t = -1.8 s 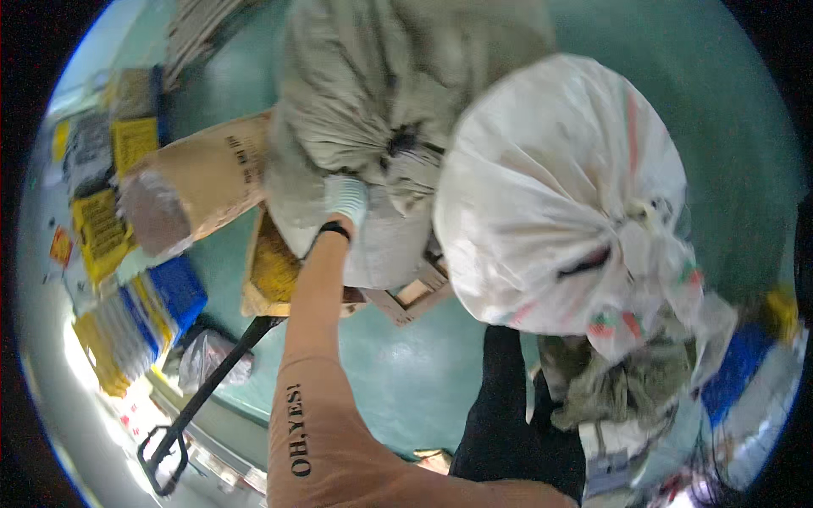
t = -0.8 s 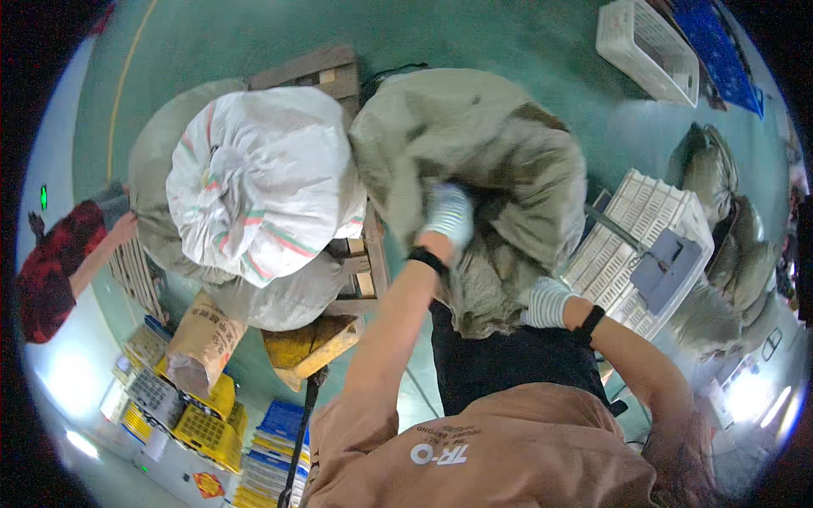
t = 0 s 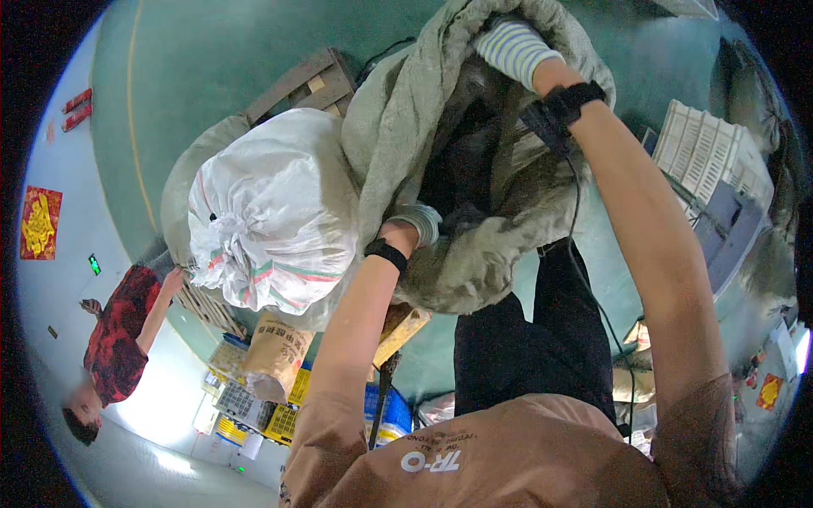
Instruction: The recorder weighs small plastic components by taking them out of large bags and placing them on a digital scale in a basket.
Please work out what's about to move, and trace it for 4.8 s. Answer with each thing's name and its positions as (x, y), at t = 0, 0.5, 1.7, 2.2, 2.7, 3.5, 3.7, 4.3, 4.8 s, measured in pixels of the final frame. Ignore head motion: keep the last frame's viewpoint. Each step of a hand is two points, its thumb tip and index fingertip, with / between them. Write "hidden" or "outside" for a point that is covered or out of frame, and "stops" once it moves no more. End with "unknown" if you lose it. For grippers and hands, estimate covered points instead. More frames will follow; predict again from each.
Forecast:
open green woven sack: (470, 159) (473, 153) (486, 168) (475, 142) stops
handful of black plastic parts: hidden hidden hidden (497, 234) (502, 252) (504, 320) (497, 319) (576, 381) (698, 387)
small bunch of black plastic parts: hidden hidden hidden hidden hidden (565, 329) (567, 324) (683, 378) (728, 375)
left hand: (443, 222)/(439, 211) (438, 177)/(448, 170) (461, 187)/(456, 165) (450, 224)/(464, 206) (447, 234)/(467, 214) (436, 297)/(479, 257) (423, 297)/(469, 257) (563, 380)/(616, 340) (711, 381)/(716, 365)
right hand: (482, 50)/(482, 50) (504, 195)/(495, 180) (478, 163)/(482, 147) (534, 202)/(503, 200) (545, 219)/(520, 211) (613, 314)/(560, 287) (616, 310)/(568, 281) (710, 367)/(691, 361) (738, 378)/(738, 361)

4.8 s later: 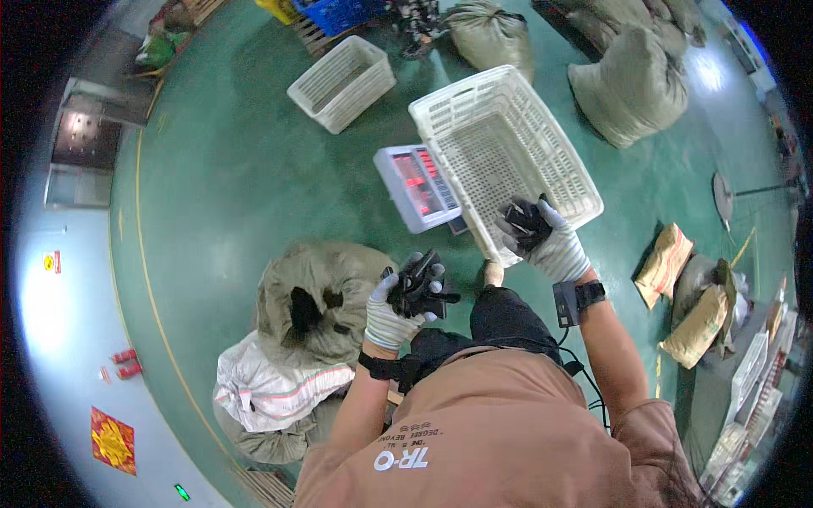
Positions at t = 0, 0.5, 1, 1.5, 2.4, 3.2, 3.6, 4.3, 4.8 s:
handful of black plastic parts: (418, 287) (475, 254) (475, 238) (473, 239) (488, 252) (489, 256) (487, 254) stops
small bunch of black plastic parts: (526, 222) (537, 191) (546, 194) (542, 191) (538, 206) stops
left hand: (388, 275)/(414, 257) (450, 240)/(476, 226) (451, 223)/(476, 209) (467, 240)/(476, 213) (465, 237)/(488, 225) (467, 240)/(492, 228) unknown
right hand: (545, 202)/(516, 201) (575, 159)/(552, 157) (587, 161)/(564, 159) (587, 160)/(560, 158) (589, 169)/(563, 161) (587, 172)/(561, 169) (584, 173)/(560, 169) stops

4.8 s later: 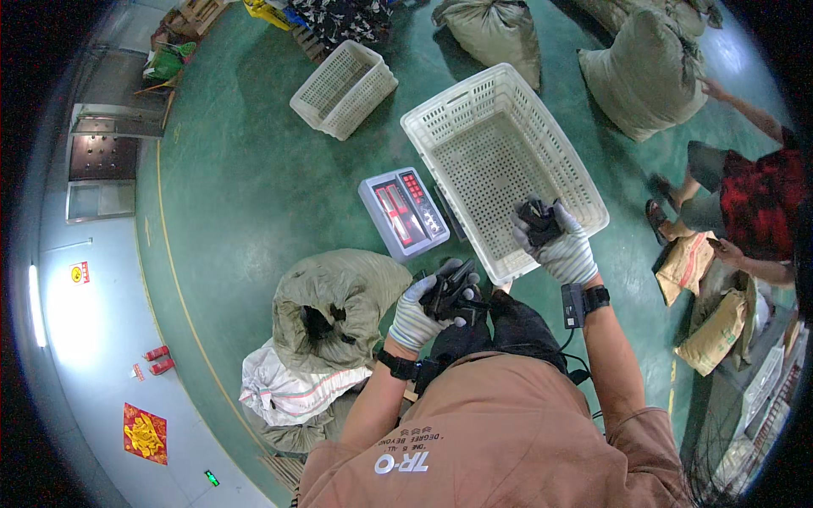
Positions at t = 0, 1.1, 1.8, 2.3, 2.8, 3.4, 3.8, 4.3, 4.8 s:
handful of black plastic parts: (451, 292) (453, 291) (469, 327) (453, 341) (423, 370) (412, 381) (406, 387) (366, 370) (387, 337)
small black plastic part: hidden hidden hidden hidden (386, 261) (405, 252) (398, 285) hidden hidden
left hand: (429, 275)/(457, 263) (432, 274)/(464, 263) (462, 309)/(485, 309) (451, 326)/(470, 323) (417, 359)/(435, 352) (424, 382)/(435, 384) (400, 384)/(415, 380) (350, 363)/(366, 352) (377, 323)/(397, 306)
right hand: (562, 204)/(535, 200) (563, 199)/(546, 206) (476, 314)/(476, 303) (560, 224)/(553, 242) (537, 226)/(547, 212) (427, 254)/(422, 239) (426, 273)/(429, 277) (385, 315)/(375, 330) (430, 287)/(407, 299)

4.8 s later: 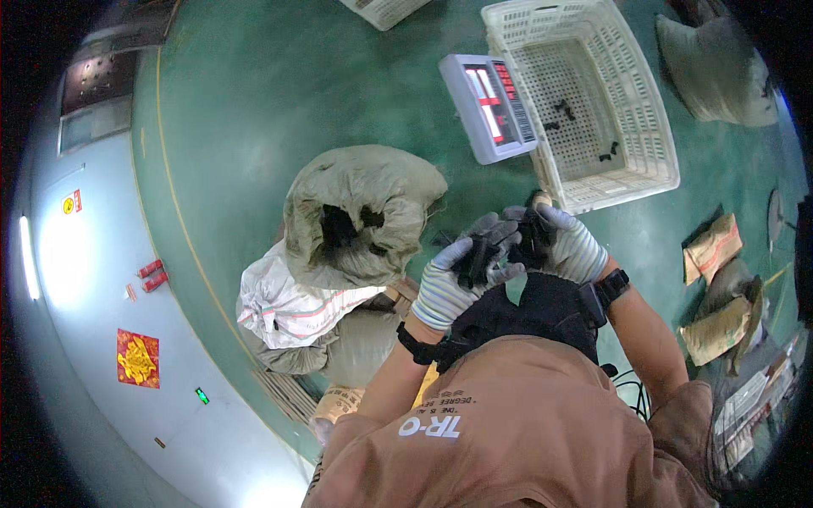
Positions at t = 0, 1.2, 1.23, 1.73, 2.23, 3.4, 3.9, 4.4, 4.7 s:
handful of black plastic parts: (475, 259) (604, 204) (608, 202) (644, 169) (644, 185) (414, 288) (381, 308) (359, 287) hidden
handful of black plastic parts: hidden hidden hidden hidden hidden hidden hidden (340, 227) (350, 264)
left hand: (465, 239)/(493, 218) (600, 216)/(616, 169) (605, 216)/(619, 169) (646, 174)/(641, 145) (638, 181)/(647, 150) (426, 293)/(421, 277) (378, 304)/(388, 297) (346, 284)/(358, 271) (331, 269)/(341, 249)
right hand: (544, 201)/(505, 212) (654, 183)/(620, 175) (657, 183)/(623, 175) (669, 165)/(650, 165) (655, 168)/(646, 165) (382, 252)/(377, 232) (379, 209)/(379, 203) (343, 232)/(338, 231) (352, 274)/(350, 270)

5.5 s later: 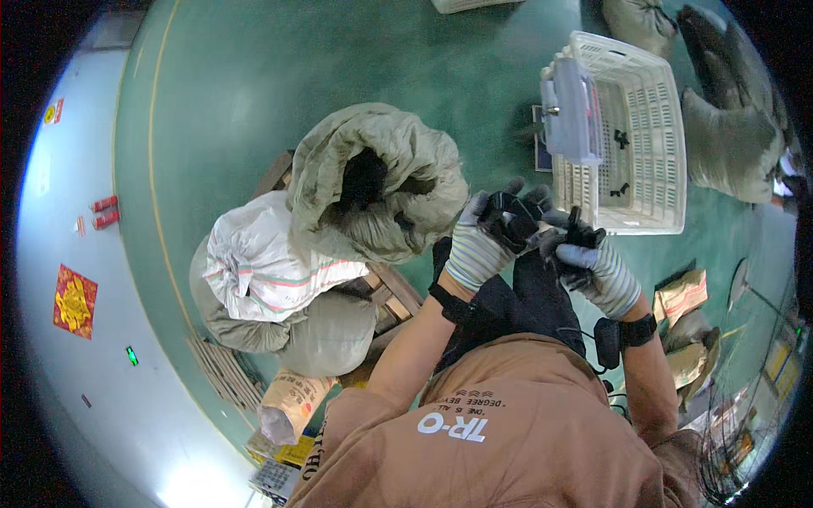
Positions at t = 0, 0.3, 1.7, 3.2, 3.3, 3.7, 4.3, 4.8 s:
handful of black plastic parts: (540, 229) (576, 228) (686, 264) hidden hidden hidden hidden hidden
left hand: (479, 190)/(517, 177) (521, 183)/(564, 180) (693, 240)/(690, 242) (456, 257)/(461, 250) (432, 279)/(437, 271) (398, 287)/(406, 281) (415, 371)/(417, 368) (281, 215)/(289, 211)
right hand: (565, 249)/(553, 227) (608, 239)/(601, 222) (697, 263)/(674, 258) (531, 246)/(527, 225) (457, 245)/(443, 218) (430, 220)/(417, 217) (598, 339)/(599, 334) (568, 260)/(567, 256)

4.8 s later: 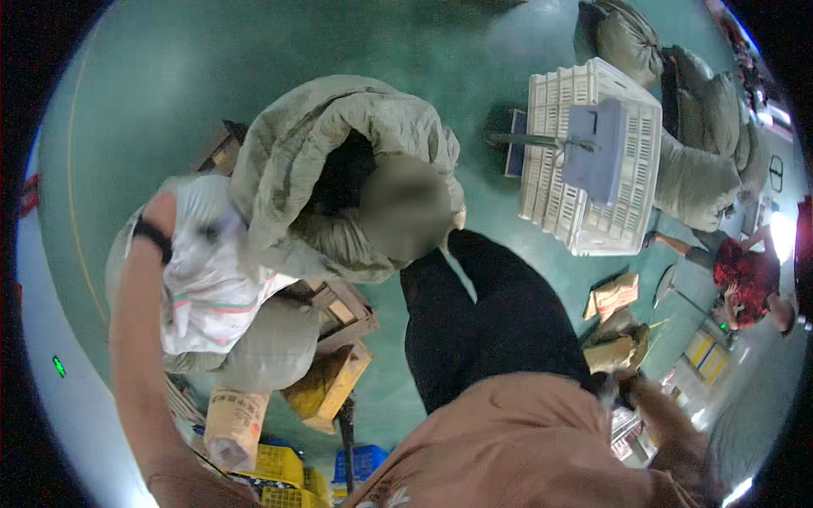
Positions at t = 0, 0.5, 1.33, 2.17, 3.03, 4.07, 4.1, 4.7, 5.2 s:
small black plastic part: hidden (400, 82) (430, 146) hidden hidden hidden hidden hidden hidden
handful of black plastic parts: hidden hidden hidden hidden hidden (349, 217) (349, 217) (348, 214) (374, 217)
left hand: (235, 227)/(246, 221) (304, 233)/(298, 231) (299, 245)/(295, 244) (283, 197)/(288, 190) (337, 193)/(329, 184) (321, 204)/(332, 206) (321, 204)/(332, 205) (317, 212)/(326, 207) (372, 232)/(367, 203)
right hand: (556, 284)/(552, 278) (442, 139)/(449, 115) (430, 152)/(427, 147) (484, 251)/(477, 232) (361, 158)/(363, 147) (380, 193)/(360, 186) (379, 192)/(359, 185) (387, 186)/(361, 178) (379, 188)/(376, 188)

